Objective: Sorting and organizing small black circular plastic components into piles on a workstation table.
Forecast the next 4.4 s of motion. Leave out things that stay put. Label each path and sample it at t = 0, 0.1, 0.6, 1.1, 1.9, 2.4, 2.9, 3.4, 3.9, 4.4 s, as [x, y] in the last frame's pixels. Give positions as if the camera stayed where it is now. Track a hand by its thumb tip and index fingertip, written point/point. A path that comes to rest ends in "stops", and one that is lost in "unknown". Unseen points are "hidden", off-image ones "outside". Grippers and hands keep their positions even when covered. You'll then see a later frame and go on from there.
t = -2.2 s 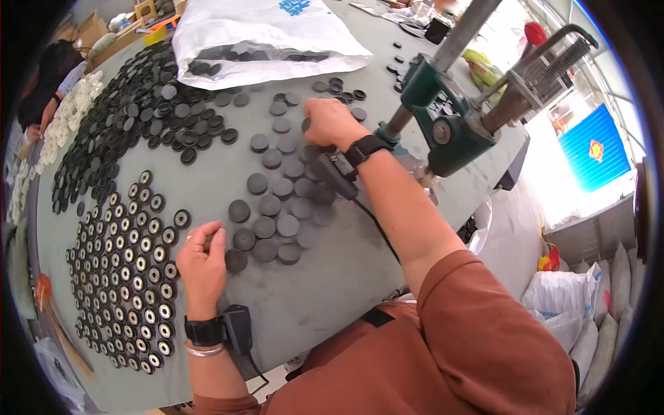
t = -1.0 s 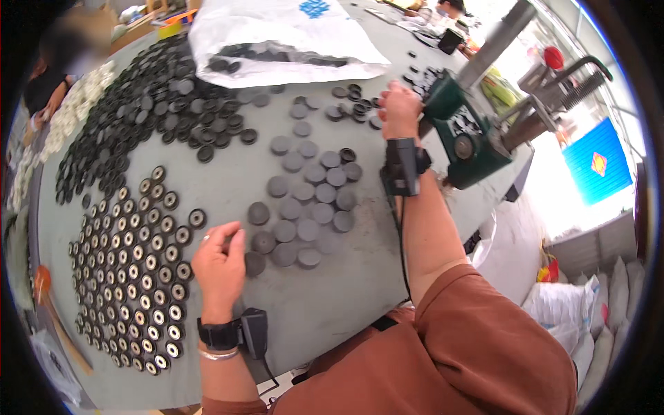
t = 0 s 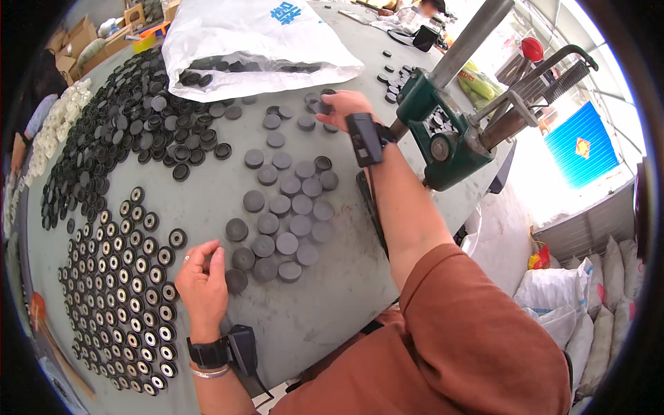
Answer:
black plastic cap: [324, 107] [294, 91] hidden hidden hidden hidden hidden hidden hidden hidden
black plastic cap: hidden hidden hidden [355, 120] [330, 113] [275, 111] hidden hidden hidden hidden
right hand: [324, 90]/[323, 93] [301, 73]/[299, 74] [337, 128]/[336, 125] [355, 75]/[359, 88] [334, 114]/[337, 109] [290, 111]/[274, 103] [260, 76]/[257, 69] [269, 124]/[273, 112] [328, 92]/[338, 91] [300, 106]/[316, 98]

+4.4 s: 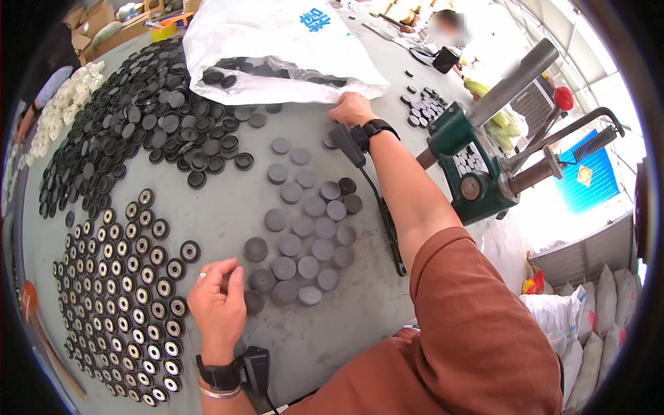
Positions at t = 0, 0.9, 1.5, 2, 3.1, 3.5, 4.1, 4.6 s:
black plastic cap: [334, 116] [198, 168] [191, 248] [208, 244] [161, 223] [163, 225] [168, 220] hidden
right hand: [323, 119]/[339, 112] [197, 169]/[195, 162] [191, 247]/[190, 238] [209, 243]/[222, 230] [158, 210]/[157, 204] [159, 218]/[162, 213] [166, 236]/[165, 221] [218, 152]/[233, 121]

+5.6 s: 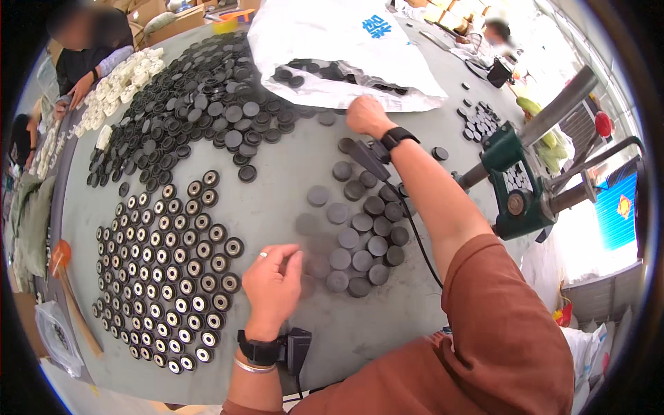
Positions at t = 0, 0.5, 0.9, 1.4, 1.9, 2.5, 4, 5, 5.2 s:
bunch of black wheels with metal bearings: [199, 272] [199, 272] [199, 272] [199, 272] [199, 272] [199, 272] [239, 279] stops
left hand: [297, 256]/[294, 252] [281, 244]/[280, 240] [258, 333]/[259, 322] [201, 356]/[163, 362] [207, 349]/[161, 355] [214, 345]/[163, 330] [291, 292]/[282, 259] [349, 240]/[321, 215] [341, 287]/[325, 263]
right hand: [348, 116]/[349, 113] [581, 246]/[562, 209] [568, 164]/[567, 159] [597, 204]/[597, 195] [586, 221]/[585, 205] [208, 219]/[208, 192] [309, 298]/[304, 270] [405, 276]/[413, 254] [410, 205]/[410, 187]

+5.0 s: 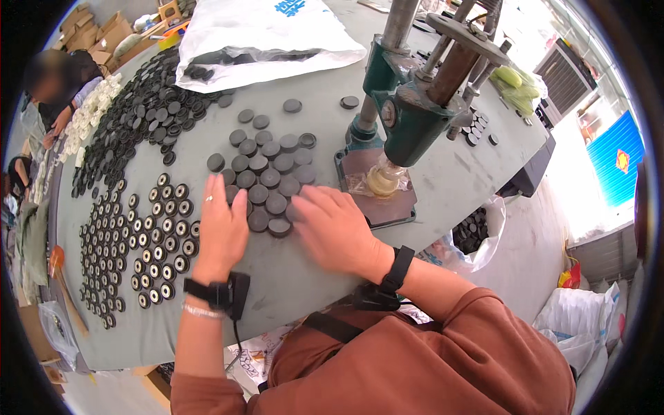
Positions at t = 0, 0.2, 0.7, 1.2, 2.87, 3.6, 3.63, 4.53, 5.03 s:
black plastic cap: [293, 105] [293, 105] [277, 113] [276, 103] [191, 210] hidden hidden hidden hidden
black plastic cap: hidden hidden hidden [256, 122] [256, 122] [256, 122] [256, 122] [195, 227] [203, 230]
left hand: [241, 196]/[219, 178] [229, 239]/[214, 217] [272, 236]/[263, 245] [296, 239]/[285, 247] [340, 285]/[331, 284] [333, 283]/[325, 281] [334, 282]/[326, 280] [335, 277]/[335, 276] [337, 281]/[338, 277]
right hand: [301, 227]/[296, 200] [306, 155]/[304, 137] [276, 117]/[278, 113] [276, 105]/[277, 103] [207, 220]/[192, 211] [260, 147]/[254, 140] [264, 125]/[257, 117] [207, 233]/[194, 223] [223, 243]/[211, 231]

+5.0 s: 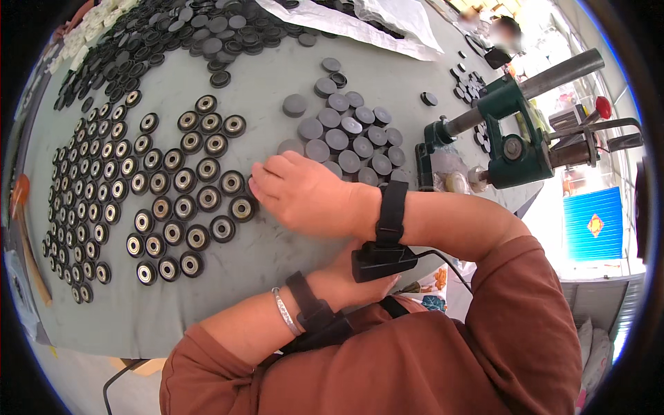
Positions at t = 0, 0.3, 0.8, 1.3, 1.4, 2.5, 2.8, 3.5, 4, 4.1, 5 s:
black plastic cap: [338, 80] [338, 80] [338, 80] [338, 80] [338, 80] [338, 80] [338, 80] [321, 78] [239, 124] [239, 126] [236, 128]
black plastic cap: [428, 99] [428, 99] [428, 99] [428, 99] [428, 99] [345, 80] [349, 63] hidden hidden hidden hidden
left hand: [395, 270]/[396, 266] [401, 267]/[395, 263] [395, 274]/[390, 267] [393, 269]/[389, 266] [393, 269]/[389, 266] [395, 264]/[390, 263] [398, 265]/[395, 262] [404, 264]/[396, 262] stops
right hand: [279, 208]/[265, 189] [280, 210]/[274, 197] [304, 202]/[307, 192] [309, 117]/[316, 103] [319, 103]/[328, 90] [351, 94]/[356, 87] [357, 58]/[336, 63] [315, 82]/[318, 74] [239, 116]/[243, 117] [238, 118]/[241, 119] [234, 125]/[251, 117]

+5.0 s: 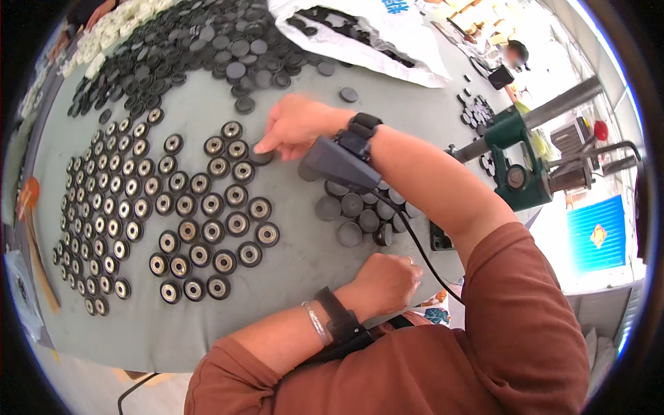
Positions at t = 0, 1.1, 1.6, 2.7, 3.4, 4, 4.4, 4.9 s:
black plastic cap: [349, 94] [312, 88] hidden hidden hidden hidden hidden hidden
handful of black plastic caps: hidden hidden hidden [357, 36] [343, 41] [318, 69] [304, 103] hidden
left hand: [416, 283]/[407, 282] [414, 285]/[409, 283] [415, 284]/[408, 282] [414, 280]/[421, 279] [417, 266]/[428, 263] [424, 272]/[431, 270] [425, 269]/[426, 266] [427, 270]/[424, 264]
right hand: [261, 152]/[275, 145] [321, 82]/[303, 84] [258, 81]/[269, 69] [395, 5]/outside [342, 32]/[367, 40] [315, 72]/[322, 66] [331, 69]/[340, 38] [284, 124]/[278, 113]

